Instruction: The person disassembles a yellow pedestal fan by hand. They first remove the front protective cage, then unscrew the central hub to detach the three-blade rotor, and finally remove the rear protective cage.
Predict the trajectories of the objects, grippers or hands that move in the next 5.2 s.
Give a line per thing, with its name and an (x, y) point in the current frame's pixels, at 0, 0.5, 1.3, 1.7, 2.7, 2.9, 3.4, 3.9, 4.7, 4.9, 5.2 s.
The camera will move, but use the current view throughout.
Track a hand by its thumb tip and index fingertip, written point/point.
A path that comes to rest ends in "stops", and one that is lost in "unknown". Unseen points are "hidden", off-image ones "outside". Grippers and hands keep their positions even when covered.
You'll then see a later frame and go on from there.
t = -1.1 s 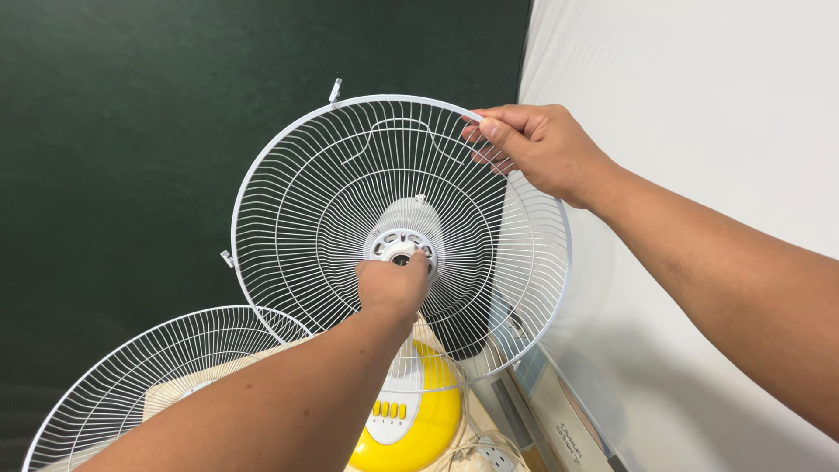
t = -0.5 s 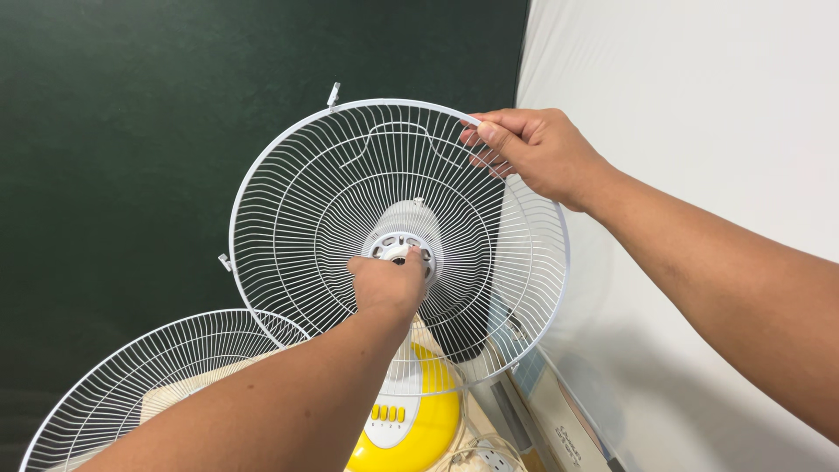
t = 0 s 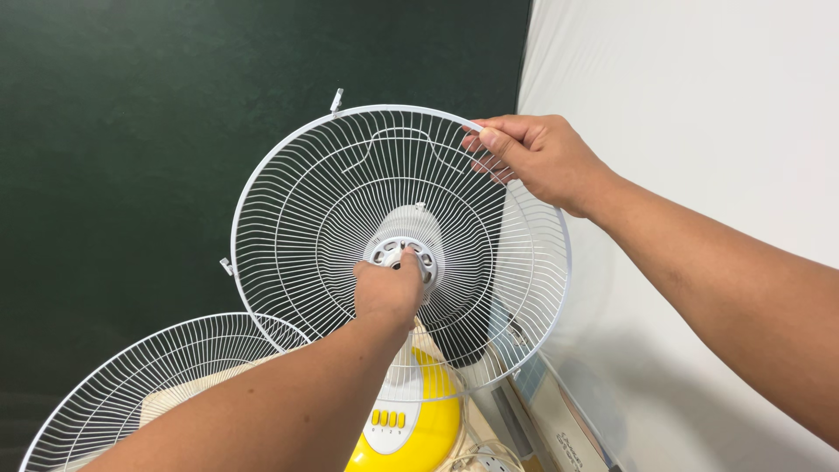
white plastic locking nut: (397, 262) (402, 265) (402, 264) (401, 263) (399, 262) (399, 261) (416, 267) stops
left hand: (411, 253)/(373, 277) (426, 265)/(371, 275) (427, 261)/(371, 274) (424, 258)/(377, 280) (420, 257)/(379, 274) (417, 257)/(375, 271) (410, 254)/(402, 275) (398, 256)/(388, 252) (408, 261)/(393, 270) (400, 260)/(398, 273) (400, 249)/(392, 269)

